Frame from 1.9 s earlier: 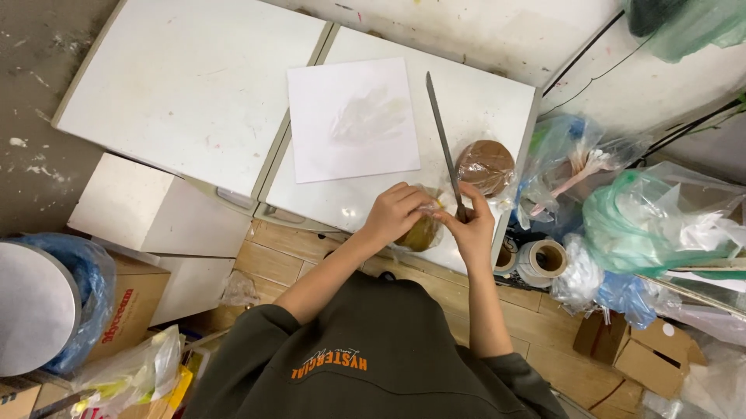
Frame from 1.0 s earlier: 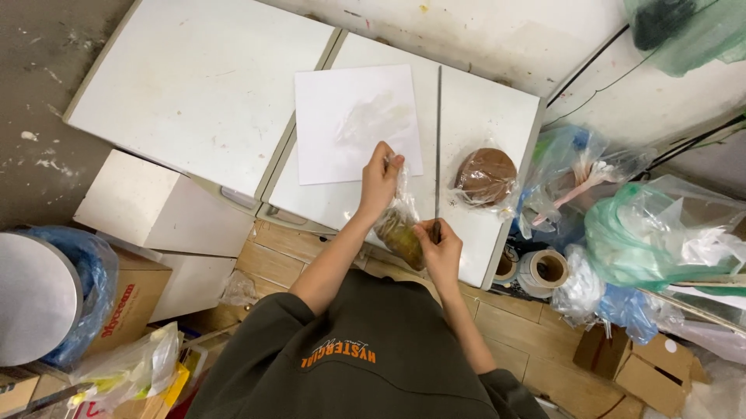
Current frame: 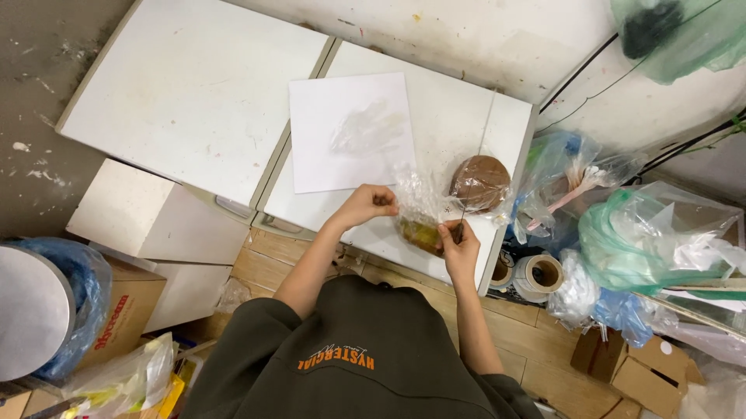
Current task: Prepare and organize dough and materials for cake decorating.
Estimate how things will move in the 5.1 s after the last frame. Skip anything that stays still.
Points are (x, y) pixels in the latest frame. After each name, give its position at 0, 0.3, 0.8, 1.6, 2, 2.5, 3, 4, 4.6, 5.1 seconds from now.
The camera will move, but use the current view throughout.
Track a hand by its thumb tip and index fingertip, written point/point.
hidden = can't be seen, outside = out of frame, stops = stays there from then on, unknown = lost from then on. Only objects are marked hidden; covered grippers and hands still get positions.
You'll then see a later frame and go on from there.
long serrated knife with wooden handle: (477, 169) (436, 157) (426, 119) (456, 215) (497, 180) (456, 178) (418, 154) (374, 210) (397, 195) (366, 237)
green sponge cake in clear plastic bag: (421, 230) (403, 226) (433, 146) (438, 176) stops
yellow rubber band: hidden hidden (353, 217) (386, 212) stops
clear disposable plastic glove: (366, 129) (366, 129) (366, 129) (366, 129) (349, 127) (356, 121) (368, 188) (368, 190) (357, 227) (349, 213)
left hand: (397, 212)/(395, 209) (373, 201)/(370, 201) (366, 217)/(365, 212) (373, 190)/(375, 181) (353, 157)/(349, 159) (392, 152)/(373, 146) (379, 209)/(373, 196) (345, 153)/(382, 152) (310, 189)/(347, 141) (317, 179)/(340, 167)
right hand: (441, 226)/(443, 229) (419, 215)/(422, 218) (442, 165)/(443, 167) (436, 225)/(441, 226) (440, 233)/(450, 226) (422, 236)/(427, 228) (398, 202)/(404, 201) (384, 249)/(386, 248) (384, 256)/(384, 253) (379, 272)/(382, 270)

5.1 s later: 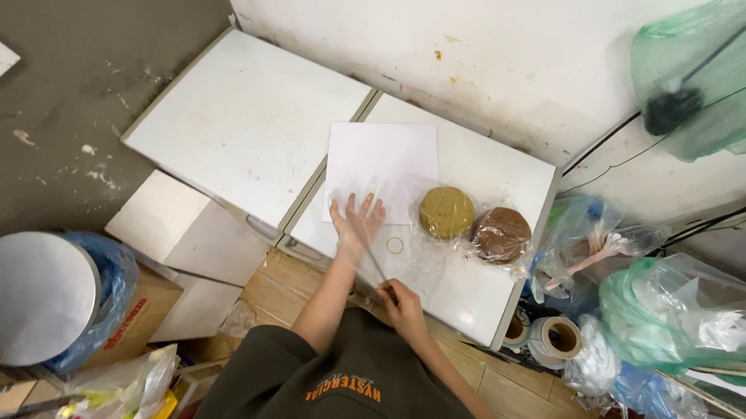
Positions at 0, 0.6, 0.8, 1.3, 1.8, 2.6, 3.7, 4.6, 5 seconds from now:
long serrated knife with wooden handle: (371, 256) (468, 210) (484, 272) (478, 268) (470, 232) (432, 222) (427, 164) (435, 158) (381, 213)
green sponge cake in clear plastic bag: (446, 213) (446, 213) (446, 213) (446, 213) (444, 226) (422, 212) (396, 200) (463, 168) (449, 174)
round green sponge cake layer: hidden hidden hidden hidden hidden hidden hidden (353, 162) (349, 178)
clear disposable plastic glove: (358, 223) (399, 261) (409, 266) (360, 240) (378, 257) (396, 226) (367, 206) (331, 180) (341, 176)
left hand: (331, 200)/(352, 193) (433, 284)/(433, 232) (454, 278)/(440, 228) (392, 230)/(391, 222) (398, 237)/(399, 246) (430, 221)/(422, 183) (392, 207)/(396, 177) (347, 180)/(365, 162) (370, 175)/(364, 153)
right hand: (380, 291)/(383, 289) (431, 263)/(465, 249) (468, 261)/(485, 256) (458, 272)/(470, 276) (438, 285)/(455, 287) (421, 243)/(427, 228) (404, 188)/(428, 190) (447, 186)/(466, 174) (380, 239)/(377, 243)

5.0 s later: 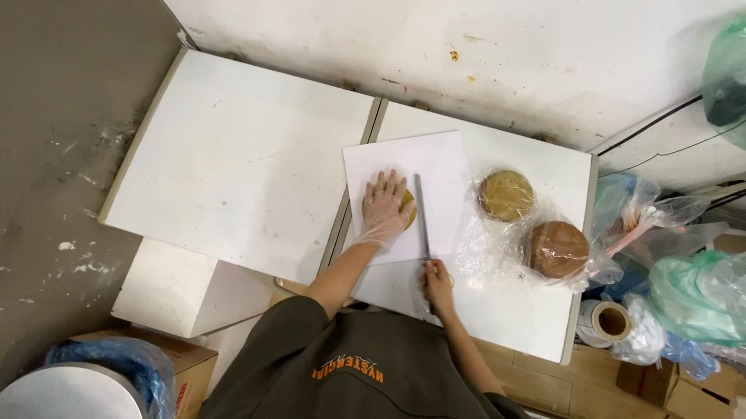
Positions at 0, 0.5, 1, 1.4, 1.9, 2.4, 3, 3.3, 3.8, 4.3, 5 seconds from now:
long serrated knife with wooden handle: (423, 233) (417, 234) (402, 247) (396, 222) (391, 257) (390, 224) (389, 237) (380, 233) (348, 240) (434, 287) (467, 268)
thin green sponge cake slice: hidden hidden hidden hidden hidden hidden hidden hidden hidden (388, 196) (405, 164)
clear disposable plastic glove: (384, 209) (384, 208) (387, 208) (388, 209) (393, 211) (390, 211) (391, 214) (390, 212) (389, 208) (378, 202) (347, 216)
left hand: (415, 203)/(403, 177) (410, 199)/(405, 177) (411, 199)/(407, 177) (411, 197)/(407, 178) (417, 200)/(410, 178) (414, 199)/(407, 178) (415, 199)/(406, 186) (414, 199)/(407, 184) (420, 210)/(407, 180) (402, 197)/(396, 201) (377, 229)/(359, 195)
right hand: (427, 262)/(424, 265) (416, 265)/(409, 270) (399, 270)/(393, 276) (394, 242)/(388, 243) (390, 266)/(386, 275) (394, 248)/(395, 238) (393, 251)/(392, 263) (384, 249)/(384, 263) (372, 272)/(376, 281) (451, 322)/(449, 334) (470, 317)/(473, 308)

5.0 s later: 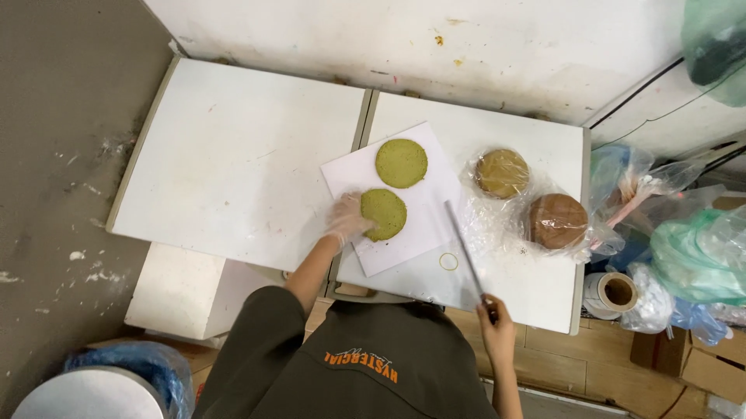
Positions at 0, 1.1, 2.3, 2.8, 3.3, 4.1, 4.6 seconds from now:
long serrated knife with wooden handle: (470, 262) (563, 351) (423, 247) (411, 261) (388, 282) (372, 291) (479, 225)
green sponge cake in clear plastic bag: (501, 173) (501, 173) (497, 215) (485, 235) (480, 239) (482, 252) (493, 255)
round green sponge cake layer: (381, 214) (401, 235) stops
thin green sponge cake slice: (401, 163) (424, 184) (457, 267) (446, 258) (455, 259) (481, 245) (503, 253)
white square cake board: (395, 197) (413, 217) stops
clear disposable plastic glove: (347, 218) (405, 196) (441, 302) (427, 303) (434, 302) (451, 274) (400, 292)
left hand: (378, 228)/(358, 196) (426, 185)/(416, 170) (451, 263)/(436, 249) (422, 259)/(423, 252) (445, 272)/(442, 259) (481, 258)/(476, 252) (428, 283)/(424, 261)
right hand: (476, 311)/(479, 301) (527, 384)/(537, 388) (470, 268)/(469, 263) (459, 290)/(459, 275) (447, 296)/(447, 293) (429, 310)/(428, 303) (467, 274)/(478, 252)

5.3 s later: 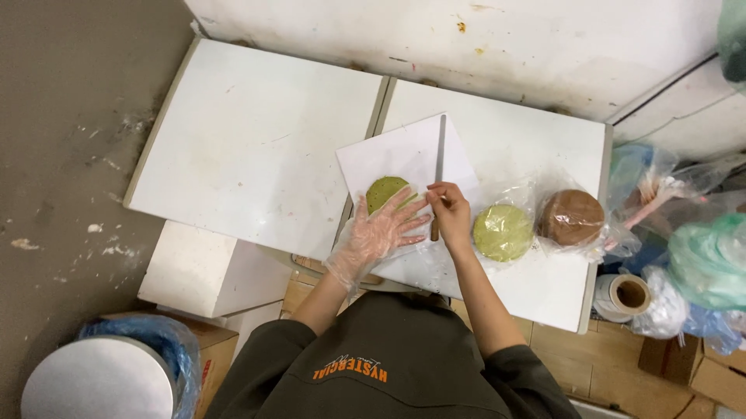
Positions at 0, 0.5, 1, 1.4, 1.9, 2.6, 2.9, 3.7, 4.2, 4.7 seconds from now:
green sponge cake in clear plastic bag: (502, 232) (502, 232) (502, 232) (502, 232) (524, 240) (437, 233) (414, 230) (425, 266) (418, 268) (415, 260)
yellow rubber band: hidden hidden hidden hidden (453, 251) (452, 249) (452, 248) (460, 241) (459, 242) (473, 267)
clear disposable plastic glove: (378, 234) (345, 224) (367, 193) (372, 197) stops
left hand: (354, 191)/(410, 187) (322, 202)/(358, 188) (310, 224)/(333, 219) (389, 220)/(385, 203) (469, 229)/(482, 167) (447, 189)/(434, 172) (416, 200)/(415, 173) (444, 242)/(445, 238) (440, 251)/(446, 243) (455, 258)/(470, 248)
right hand: (430, 193)/(427, 194) (401, 199)/(397, 201) (435, 170)/(430, 177) (447, 285)/(444, 251) (573, 224)/(567, 209) (491, 245)/(496, 238) (448, 248)/(457, 246) (460, 243)/(467, 236) (458, 242)/(498, 212) (480, 271)/(469, 265)

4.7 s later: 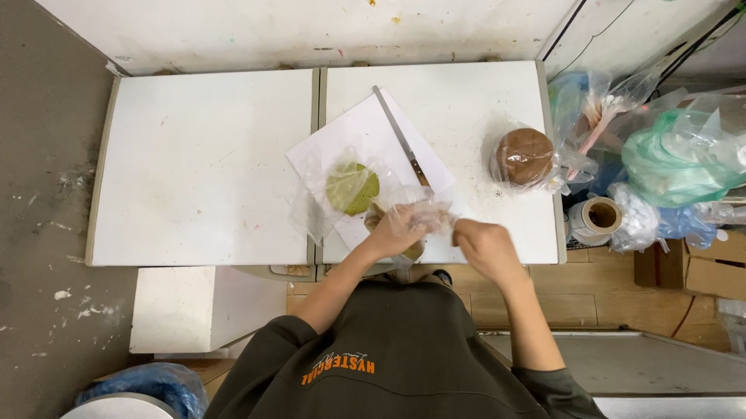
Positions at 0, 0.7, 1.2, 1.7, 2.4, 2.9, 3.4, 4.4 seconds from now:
green sponge cake in clear plastic bag: (399, 239) (463, 246) (501, 236) (495, 248) (507, 247) (520, 286) (465, 238) (406, 117)
yellow rubber band: (451, 227) (509, 226) (552, 226) (562, 226) (571, 239) (587, 237) hidden hidden
left hand: (434, 224)/(446, 211) (493, 226)/(518, 227) (513, 223)/(518, 226) (520, 223)/(499, 211) (517, 239)/(507, 243) (546, 256)/(564, 239) (471, 226)/(468, 222) (411, 154)/(427, 140)
right hand: (461, 230)/(450, 227) (498, 222)/(495, 217) (521, 234)/(519, 219) (515, 246)/(520, 212) (540, 238)/(544, 232) (564, 249)/(586, 243) (543, 235)/(558, 243) (485, 185)/(501, 179)

